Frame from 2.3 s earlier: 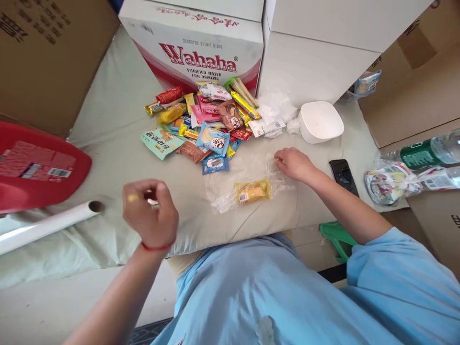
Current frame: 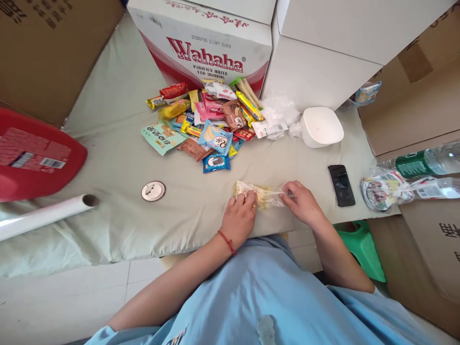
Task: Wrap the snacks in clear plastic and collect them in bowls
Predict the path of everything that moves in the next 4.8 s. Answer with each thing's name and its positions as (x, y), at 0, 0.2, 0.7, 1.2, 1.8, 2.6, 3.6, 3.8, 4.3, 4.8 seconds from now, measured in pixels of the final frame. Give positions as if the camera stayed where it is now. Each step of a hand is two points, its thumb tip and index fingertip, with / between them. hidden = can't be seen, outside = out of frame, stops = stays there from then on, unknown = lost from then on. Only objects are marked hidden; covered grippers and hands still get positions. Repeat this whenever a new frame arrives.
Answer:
yellow snack packet: (253, 196) (245, 191) (245, 189) (276, 159) (310, 126) stops
clear plastic wrap sheet: (260, 196) (246, 190) (245, 189) hidden hidden (310, 127) stops
clear plastic wrap sheet: (295, 129) (295, 129) (295, 129) (295, 129) (291, 129) (242, 191) (224, 194) (225, 192) (222, 192) (238, 190)
left hand: (251, 206)/(257, 196) (251, 208)/(255, 202) (201, 223)/(208, 218) (201, 222)/(205, 216) (200, 223)/(205, 218) (236, 188)/(234, 189) (194, 185)/(193, 191) (199, 183)/(198, 190) (216, 191)/(199, 178) (212, 193)/(209, 197)
right hand: (278, 194)/(279, 194) (258, 187)/(256, 189) (252, 195)/(249, 185) unknown

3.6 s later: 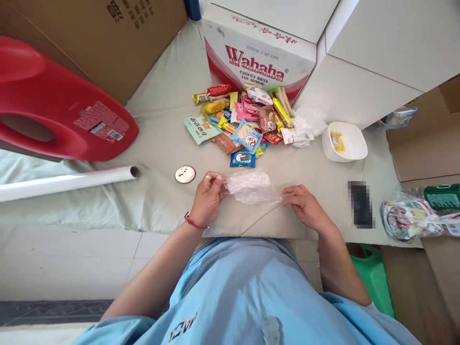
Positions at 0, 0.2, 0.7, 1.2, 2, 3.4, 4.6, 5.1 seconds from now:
clear plastic wrap sheet: (252, 188) (254, 186) (250, 186) (265, 187) (259, 193) (278, 200) (283, 199) (279, 195)
left hand: (225, 175)/(220, 181) (230, 174)/(225, 180) (241, 185)/(226, 170) (239, 185)/(235, 188) (224, 189)/(222, 187) (233, 206)/(240, 201) (259, 205)/(269, 204) (250, 184)/(251, 175)
right hand: (293, 201)/(283, 206) (276, 195)/(272, 188) (265, 190)/(267, 195) (298, 187)/(301, 177) (283, 168)/(285, 174) (295, 155)/(293, 152) (246, 229)/(238, 222) (242, 231)/(229, 222)

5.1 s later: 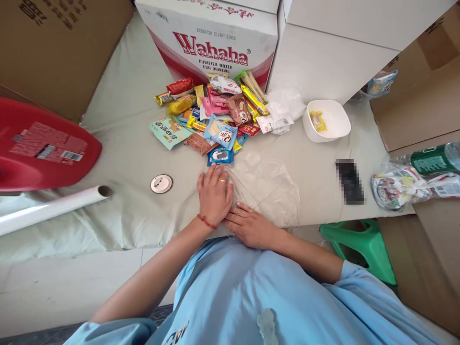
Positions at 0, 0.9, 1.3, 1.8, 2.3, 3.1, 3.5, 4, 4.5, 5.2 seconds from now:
brown snack packet: (239, 109) (239, 109) (239, 109) (239, 109) (262, 109) (252, 191) (255, 188) stops
clear plastic wrap sheet: (264, 188) (263, 194) (261, 190) (255, 193) (254, 193) (254, 193) (254, 193) (252, 192) (252, 183) (254, 183)
left hand: (232, 182)/(233, 173) (240, 196)/(234, 175) (242, 197)/(235, 175) (234, 195)/(230, 175) (235, 196)/(230, 174) (233, 195)/(229, 174) (216, 207)/(226, 190) (217, 212)/(222, 213) (188, 201)/(195, 192) (251, 198)/(260, 188)
right hand: (232, 230)/(218, 223) (301, 164)/(300, 164) (292, 146)/(290, 147) (267, 138)/(265, 141) (263, 111)/(259, 106) (254, 196)/(243, 181) (277, 231)/(270, 209) (288, 205)/(283, 208) (280, 163)/(279, 166) (247, 164)/(248, 161)

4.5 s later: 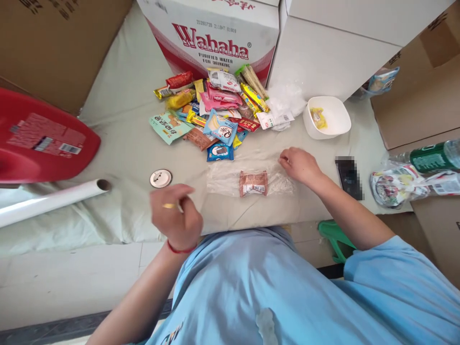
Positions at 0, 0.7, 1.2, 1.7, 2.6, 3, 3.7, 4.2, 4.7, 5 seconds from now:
brown snack packet: (253, 183) (258, 186) (251, 185) (249, 188) (252, 181) (241, 185) (350, 113) (324, 123) stops
clear plastic wrap sheet: (252, 179) (253, 180) (251, 185) (256, 186) (261, 181) (241, 185) (350, 113) (324, 123) stops
left hand: (187, 195)/(194, 186) (251, 194)/(259, 184) (240, 203)/(253, 198) (232, 189)/(227, 189) (256, 197)/(260, 188) (246, 218)/(253, 205) (210, 214)/(215, 205) (209, 213)/(216, 204) (204, 216)/(208, 210) (205, 203)/(213, 199)
right hand: (279, 160)/(279, 162) (246, 160)/(248, 157) (255, 195)/(242, 192) (251, 196)/(240, 197) (278, 181)/(278, 179) (235, 185)/(237, 178) (363, 103)/(351, 107) (328, 109)/(330, 107) (283, 104)/(287, 102) (276, 132)/(278, 136)

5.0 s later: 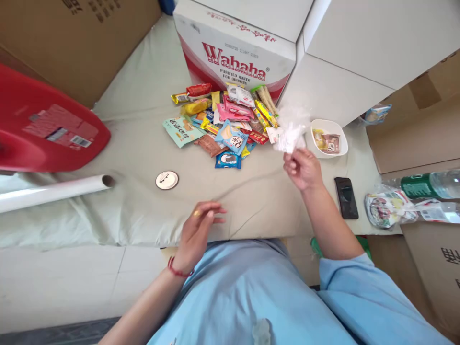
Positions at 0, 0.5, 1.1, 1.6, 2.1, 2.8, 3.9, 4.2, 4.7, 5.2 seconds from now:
clear plastic wrap sheet: (290, 137) (250, 191) (250, 188) (247, 195) (246, 192) (248, 185) (243, 184) (249, 185) stops
left hand: (213, 210)/(220, 206) (244, 193)/(233, 193) (246, 196)/(241, 200) (245, 198)/(242, 203) (244, 194)/(241, 197) (235, 185)/(229, 189) (213, 181)/(209, 187) (212, 181)/(208, 185) (228, 187)/(230, 183) (243, 190)/(236, 192)
right hand: (287, 148)/(287, 152) (263, 190)/(266, 193) (261, 182)/(264, 177) (251, 189)/(252, 193) (249, 193)/(250, 197) (245, 204)/(247, 200) (277, 180)/(276, 185) (286, 182)/(287, 186) (247, 196)/(245, 190) (251, 193)/(248, 193)

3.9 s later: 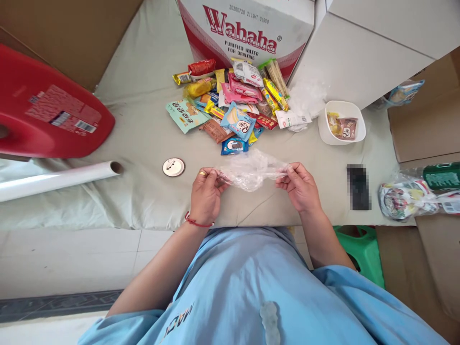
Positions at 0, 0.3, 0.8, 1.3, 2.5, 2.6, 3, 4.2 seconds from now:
clear plastic wrap sheet: (252, 172) (257, 173) (255, 171) (257, 171) (264, 178) (266, 181) (251, 184) (257, 186)
left hand: (221, 169)/(216, 175) (219, 168)/(215, 172) (236, 174)/(238, 171) (251, 177)/(244, 180) (219, 171)/(214, 178) (222, 172)/(217, 180) (225, 175)/(218, 176) (231, 205)/(215, 217)
right hand: (287, 168)/(286, 173) (296, 170)/(297, 175) (255, 184)/(253, 178) (259, 181)/(256, 181) (311, 170)/(309, 176) (310, 169)/(313, 164) (266, 182)/(263, 183) (288, 174)/(287, 179)

